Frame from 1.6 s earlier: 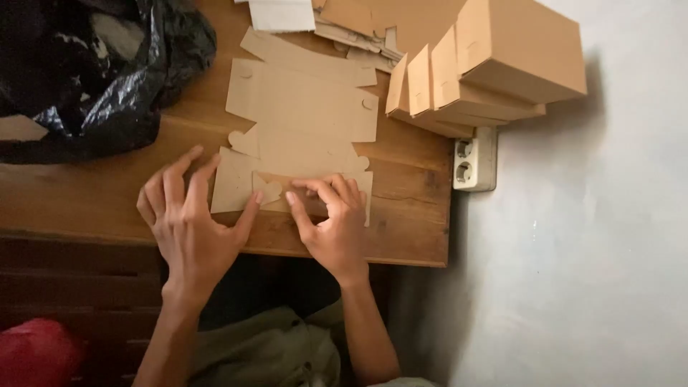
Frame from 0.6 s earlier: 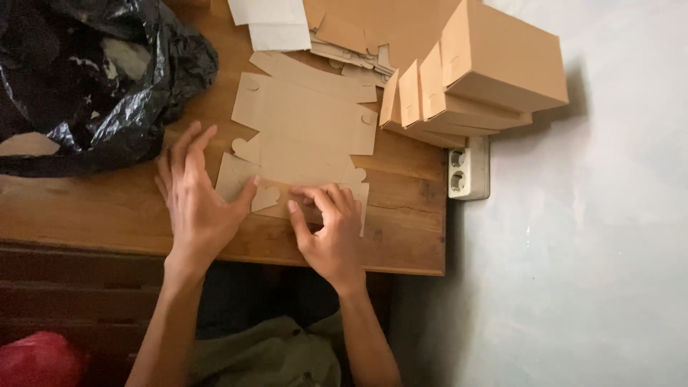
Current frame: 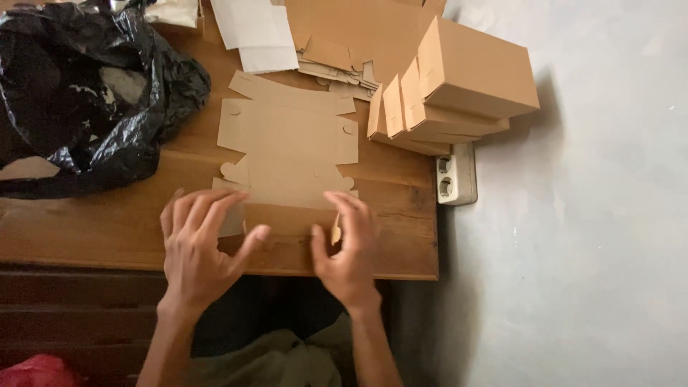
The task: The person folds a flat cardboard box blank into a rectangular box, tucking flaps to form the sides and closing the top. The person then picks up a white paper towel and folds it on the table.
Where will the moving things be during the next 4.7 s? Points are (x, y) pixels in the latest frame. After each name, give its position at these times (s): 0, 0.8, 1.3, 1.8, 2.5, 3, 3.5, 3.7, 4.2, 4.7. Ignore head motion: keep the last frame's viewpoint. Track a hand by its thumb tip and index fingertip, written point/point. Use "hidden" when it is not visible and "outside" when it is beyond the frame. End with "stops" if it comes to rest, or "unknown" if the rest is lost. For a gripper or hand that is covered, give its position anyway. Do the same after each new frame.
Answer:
brown cardboard box blank: (288, 159) (296, 176) (296, 178) (300, 175) (325, 215) (318, 208) (307, 209) (304, 213) (286, 204) (285, 205)
left hand: (262, 223)/(244, 199) (235, 255)/(265, 201) (280, 269)/(286, 228) (287, 237)/(275, 221) (329, 280)/(335, 253) (330, 270)/(330, 229) (311, 238)/(311, 188) (321, 248)/(315, 189) (301, 243)/(304, 196) (302, 241)/(304, 196)
right hand: (317, 225)/(327, 196) (334, 231)/(344, 215) (368, 232)/(364, 226) (361, 290)/(355, 285) (420, 243)/(421, 257) (384, 205)/(367, 182) (320, 227)/(322, 214) (339, 222)/(331, 219) (331, 243)/(334, 242) (331, 186)/(347, 186)

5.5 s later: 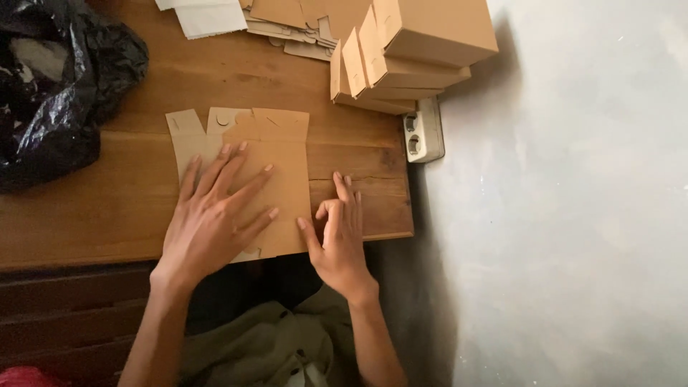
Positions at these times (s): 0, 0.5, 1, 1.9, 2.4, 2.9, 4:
brown cardboard box blank: (253, 181) (255, 180) (254, 181) (254, 181) (255, 185) (255, 186) (298, 192)
left hand: (274, 213)/(272, 168) (275, 213)/(273, 169) (275, 212)/(273, 168) (279, 215)/(237, 145) (276, 217)/(253, 161) (252, 212)/(259, 173) (265, 223)/(192, 173)
right hand: (302, 220)/(319, 223) (305, 158)/(335, 153) (308, 192)/(328, 184) (300, 149)/(325, 144) (293, 216)/(315, 194) (299, 169)/(326, 165) (361, 220)/(351, 212)

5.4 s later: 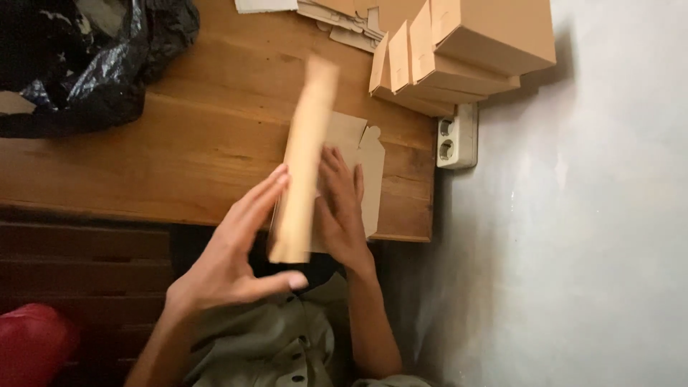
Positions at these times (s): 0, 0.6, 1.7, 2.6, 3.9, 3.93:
left hand: (308, 288)/(288, 176) (299, 200)/(305, 170) (279, 194)/(260, 151) (278, 180)/(262, 133) (281, 196)/(267, 148) (281, 193)/(266, 146)
right hand: (318, 193)/(311, 156) (322, 191)/(330, 153) stops

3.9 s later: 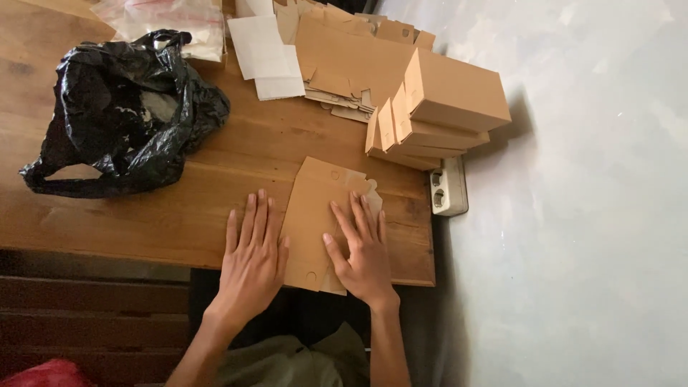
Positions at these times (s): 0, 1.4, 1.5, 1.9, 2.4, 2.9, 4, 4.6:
brown cardboard box blank: (325, 224) (327, 218) (325, 217) (278, 206) (269, 195) (270, 195) (277, 197) (276, 198)
left hand: (287, 239)/(275, 199) (326, 235)/(312, 172) (313, 228)/(298, 162) (226, 202)/(223, 148) (313, 281)/(323, 236) (313, 233)/(321, 232) (324, 236)/(326, 244) (327, 244)/(327, 242)
right hand: (324, 235)/(331, 202) (362, 225)/(376, 197) (354, 227)/(371, 195) (352, 229)/(340, 212) (361, 239)/(343, 219) (345, 257)/(338, 246) (331, 239)/(340, 243) (327, 242)/(338, 245)

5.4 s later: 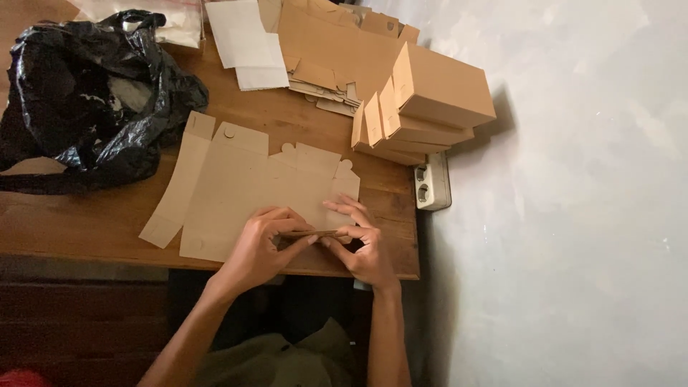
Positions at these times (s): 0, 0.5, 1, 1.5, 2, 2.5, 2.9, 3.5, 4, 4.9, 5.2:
left hand: (313, 239)/(315, 237) (313, 238)/(315, 238) (313, 234)/(316, 236) (314, 237)/(316, 239) (315, 234)/(316, 237) (315, 228)/(318, 231) (314, 225)/(318, 233) (321, 248)/(320, 239) (318, 243)/(316, 239) (317, 254)/(316, 231) (273, 247)/(281, 240)
right hand: (317, 239)/(325, 241) (315, 240)/(325, 245) (317, 236)/(330, 245) (315, 240)/(326, 246) (315, 241)/(323, 242) (315, 237)/(331, 244) (317, 239)/(331, 243) (314, 244)/(327, 247) (314, 246)/(318, 245) (321, 241)/(326, 237) (330, 240)/(336, 238)

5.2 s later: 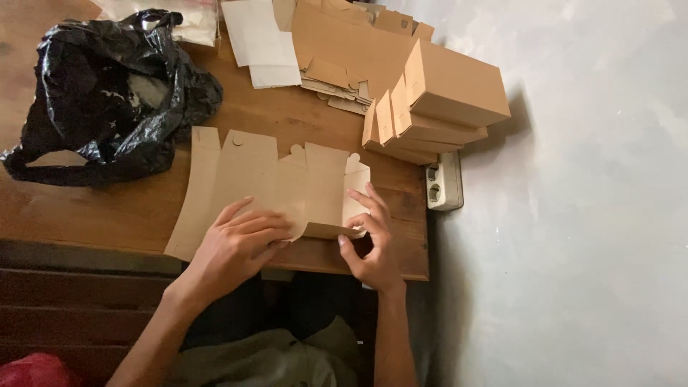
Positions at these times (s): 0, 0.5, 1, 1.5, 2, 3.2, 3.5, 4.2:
brown cardboard box blank: (272, 191) (271, 194) (281, 198) (282, 198) (278, 202) (277, 200) (276, 200) (268, 229)
left hand: (281, 242)/(289, 235) (291, 240)/(292, 228) (311, 235)/(310, 231) (302, 240)/(301, 237) (308, 242)/(305, 223) (307, 242)/(301, 232) (306, 243)/(303, 231) (266, 287)/(270, 293)
right hand: (338, 236)/(344, 234) (315, 234)/(321, 239) (325, 227)/(325, 234) (327, 229)/(329, 239) (319, 230)/(320, 239) (310, 237)/(316, 238) (310, 238)/(317, 237) (361, 228)/(366, 196)

